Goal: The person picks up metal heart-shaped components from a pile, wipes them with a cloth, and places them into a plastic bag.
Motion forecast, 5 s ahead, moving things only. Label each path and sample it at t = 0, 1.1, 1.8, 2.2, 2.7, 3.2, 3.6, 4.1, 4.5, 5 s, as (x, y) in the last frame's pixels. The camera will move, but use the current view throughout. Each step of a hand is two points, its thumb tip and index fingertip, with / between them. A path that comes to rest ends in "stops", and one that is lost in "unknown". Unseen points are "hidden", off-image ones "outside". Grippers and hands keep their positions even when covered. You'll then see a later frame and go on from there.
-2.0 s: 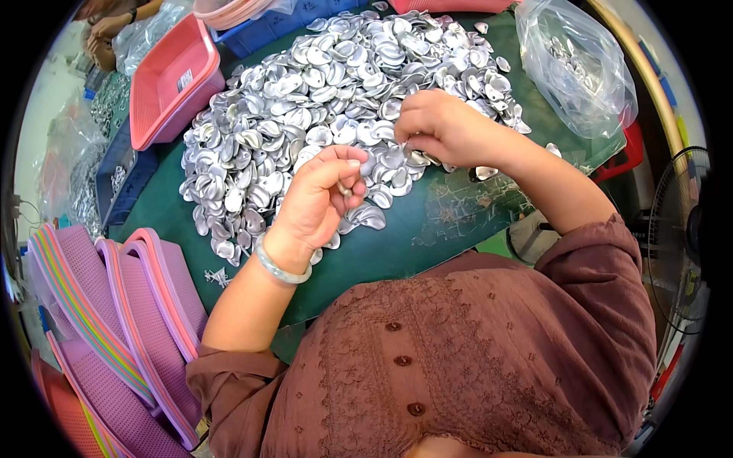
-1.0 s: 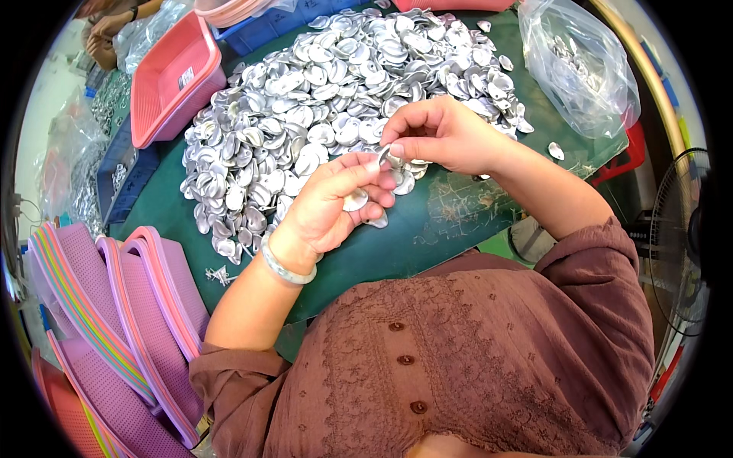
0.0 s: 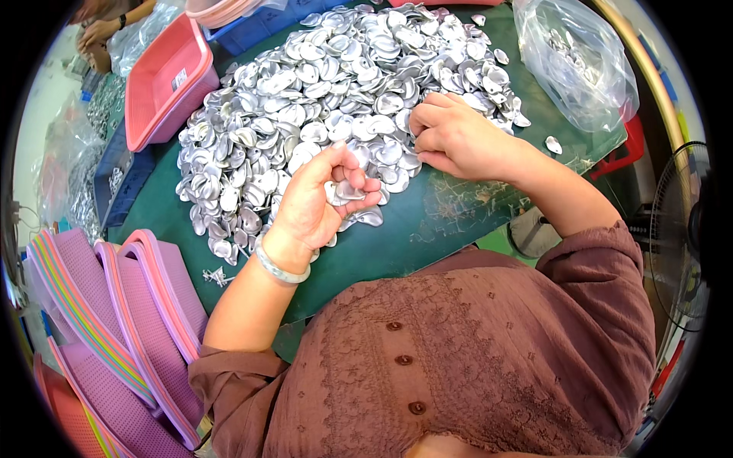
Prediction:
silver metal heart: hidden (378, 154) (353, 181) hidden hidden hidden hidden hidden hidden hidden
silver metal heart: hidden hidden hidden (381, 131) (370, 138) (357, 163) (353, 165) hidden hidden hidden
silver metal heart: hidden hidden hidden hidden hidden hidden hidden (386, 135) (382, 141) (372, 169)
left hand: (337, 149)/(358, 161) (360, 162)/(377, 161) (345, 164)/(361, 161) (345, 151)/(368, 156) (339, 143)/(378, 161) (335, 149)/(362, 150) (330, 145)/(352, 153) (340, 151)/(354, 163) (349, 150)/(371, 163) (354, 164)/(373, 174)
right hand: (428, 158)/(430, 152) (414, 137)/(408, 128) (396, 127)/(400, 121) (389, 122)/(393, 131) (387, 134)/(386, 131) (409, 140)/(398, 129) (412, 153)/(406, 147) (405, 137)/(402, 135) (399, 134)/(392, 140) (399, 166)/(384, 144)

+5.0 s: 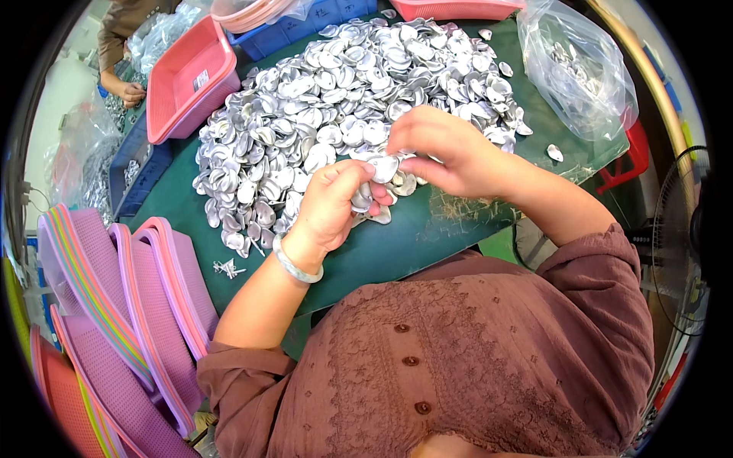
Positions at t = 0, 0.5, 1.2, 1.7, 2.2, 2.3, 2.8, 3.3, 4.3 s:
handful of silver metal hearts: (362, 197) (387, 189) (498, 108) hidden hidden hidden hidden hidden hidden
left hand: (366, 165)/(383, 174) (384, 174)/(387, 173) (402, 188)/(402, 161) (392, 190)/(393, 170) (403, 196)/(403, 178) (405, 197)/(403, 178) (402, 197)/(400, 179) (398, 194)/(400, 177) (363, 149)/(397, 148)
right hand: (407, 166)/(394, 145) (396, 143)/(378, 177) (503, 73)/(481, 86) (533, 78)/(525, 57) (499, 100)/(494, 91) (495, 99)/(490, 89) (492, 105)/(485, 90) (475, 92)/(474, 91) (443, 132)/(433, 124)

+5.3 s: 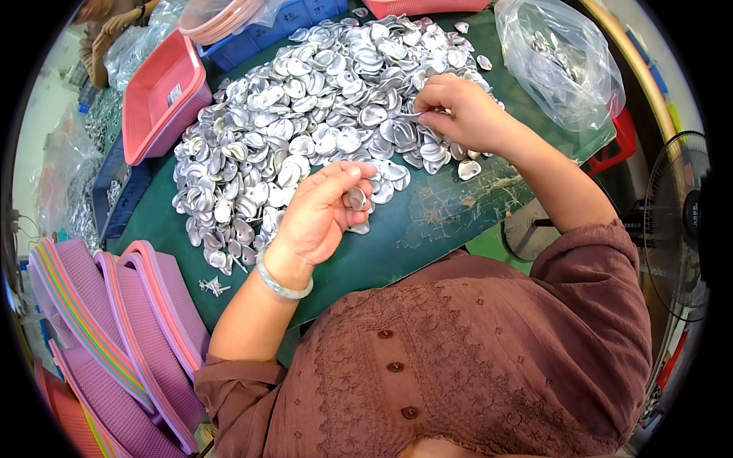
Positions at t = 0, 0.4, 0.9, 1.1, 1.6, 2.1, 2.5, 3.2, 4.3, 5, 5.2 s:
handful of silver metal hearts: (355, 199) (377, 192) (357, 194) (353, 200) (353, 201) (354, 201) (348, 202) (341, 201) (338, 200) (339, 207) (338, 208)
silver metal heart: (409, 116) (373, 170) hidden hidden hidden hidden hidden hidden hidden hidden hidden
silver metal heart: hidden hidden hidden hidden (397, 131) (366, 170) hidden hidden hidden hidden hidden
left hand: (349, 168)/(370, 171) (346, 159)/(381, 157) (343, 167)/(361, 174) (348, 168)/(363, 173) (350, 168)/(369, 171) (334, 154)/(373, 157) (331, 162)/(353, 174) (339, 172)/(354, 169) (317, 159)/(356, 156) (333, 171)/(354, 158) (332, 180)/(350, 161)
right hand: (425, 122)/(420, 111) (411, 180)/(396, 169) (419, 136)/(418, 124) (405, 148)/(410, 135) (409, 125)/(411, 128) (396, 175)/(393, 168) (401, 117)/(398, 112) (387, 116)/(389, 114) (380, 151)/(377, 143) (381, 126)/(371, 123) (381, 127)/(375, 126)

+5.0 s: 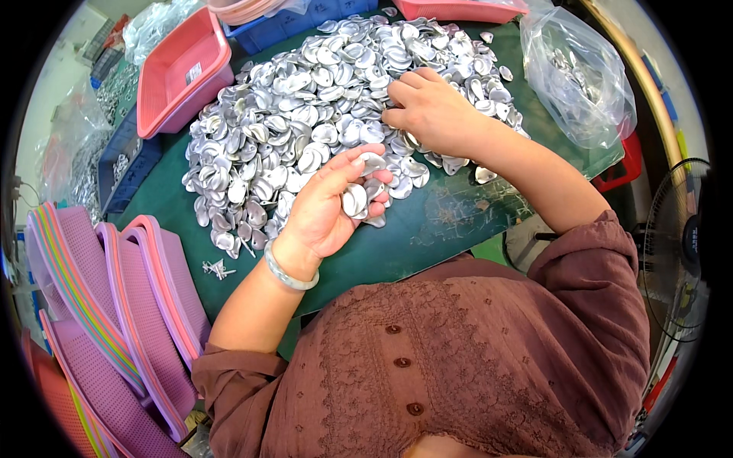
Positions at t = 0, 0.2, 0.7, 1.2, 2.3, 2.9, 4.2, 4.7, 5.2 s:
handful of silver metal hearts: (360, 197) (358, 198) (358, 196) (363, 200) (358, 210) (376, 228) (349, 227) (332, 224) (334, 220)
silver metal heart: (369, 163) (367, 175) (370, 179) hidden hidden hidden hidden hidden hidden
silver metal heart: hidden hidden (404, 127) (380, 150) (374, 159) (403, 183) (361, 209) (346, 207) (352, 206)
left hand: (358, 160)/(378, 151) (355, 169)/(374, 153) (349, 165)/(376, 151) (360, 159)/(380, 162) (360, 168)/(376, 178) (381, 183)/(395, 206) (325, 193)/(357, 176) (303, 186)/(340, 173) (308, 179)/(342, 168)
right hand: (406, 123)/(396, 119) (405, 124)/(400, 122) (410, 121)/(406, 114) (388, 140)/(373, 134) (384, 151)/(380, 149) (414, 177)/(408, 174) (418, 200)/(395, 185) (370, 207)/(355, 195) (351, 174)/(357, 178)

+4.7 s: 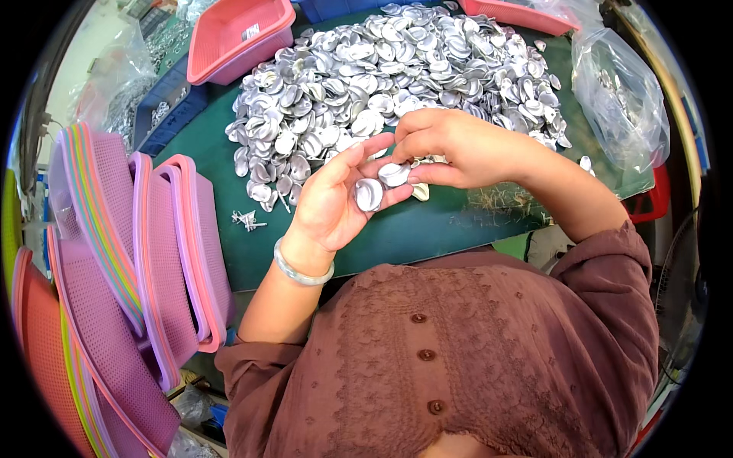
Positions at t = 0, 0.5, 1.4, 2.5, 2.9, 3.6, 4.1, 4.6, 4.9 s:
handful of silver metal hearts: (377, 188) (380, 184) (384, 180) (371, 171) (372, 174) (401, 182) (426, 168) (447, 155) (618, 82)
silver metal heart: (394, 174) (400, 173) (401, 170) (390, 153) hidden hidden hidden hidden hidden
silver metal heart: hidden (393, 154) (397, 146) (387, 134) (396, 134) hidden hidden hidden hidden
left hand: (356, 145)/(392, 141) (362, 139)/(394, 137) (376, 141)/(398, 135) (357, 130)/(382, 121) (361, 126)/(387, 120) (401, 136)/(401, 110) (434, 162)/(437, 131) (329, 114)/(339, 105) (346, 193)/(341, 170)
right hand: (418, 177)/(405, 163) (405, 142)/(409, 148) (417, 143)/(408, 142) (412, 156)/(391, 128) (410, 144)/(393, 127) (403, 112)/(362, 151) (430, 122)/(379, 156) (440, 117)/(427, 128) (612, 65)/(609, 63)

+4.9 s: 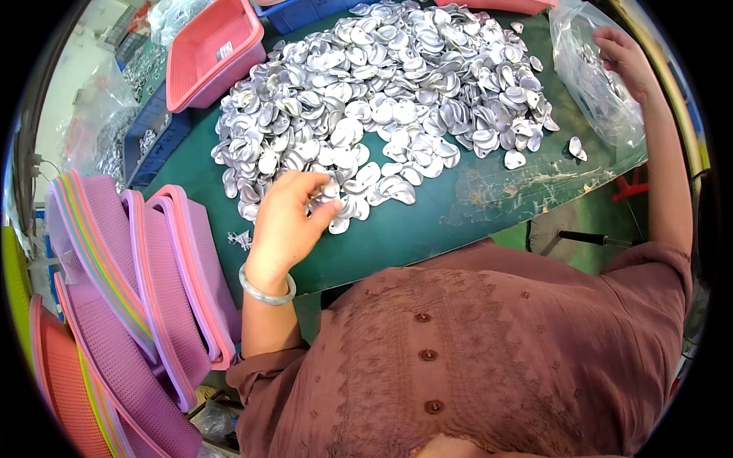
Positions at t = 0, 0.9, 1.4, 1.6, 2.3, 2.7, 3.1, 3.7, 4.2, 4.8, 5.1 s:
silver metal heart: (329, 190) (335, 184) (332, 196) (346, 189) (349, 184) (336, 186) (336, 185) (342, 190) (346, 192) hidden hidden
silver metal heart: hidden hidden (391, 119) (381, 122) (367, 153) (354, 153) (353, 153) hidden hidden hidden hidden
silver metal heart: hidden hidden hidden hidden hidden hidden hidden (410, 121) (412, 159) hidden hidden
left hand: (333, 203)/(326, 182) (337, 189)/(332, 179) (329, 158)/(355, 154) (340, 147)/(372, 149) (341, 142)/(373, 140) (324, 145)/(360, 139) (321, 145)/(356, 139) (336, 153)/(358, 155) (356, 160)/(370, 158) (303, 209)/(303, 214) (289, 216)/(282, 211)
right hand: (596, 40)/(593, 39) (428, 123)/(420, 113) (409, 121)/(401, 118) (402, 114)/(392, 117) (396, 150)/(382, 140) (418, 136)/(411, 128) (418, 160)/(419, 147) (416, 131)/(404, 120) (412, 153)/(405, 149) (376, 141)/(362, 129) (357, 135)/(353, 128)

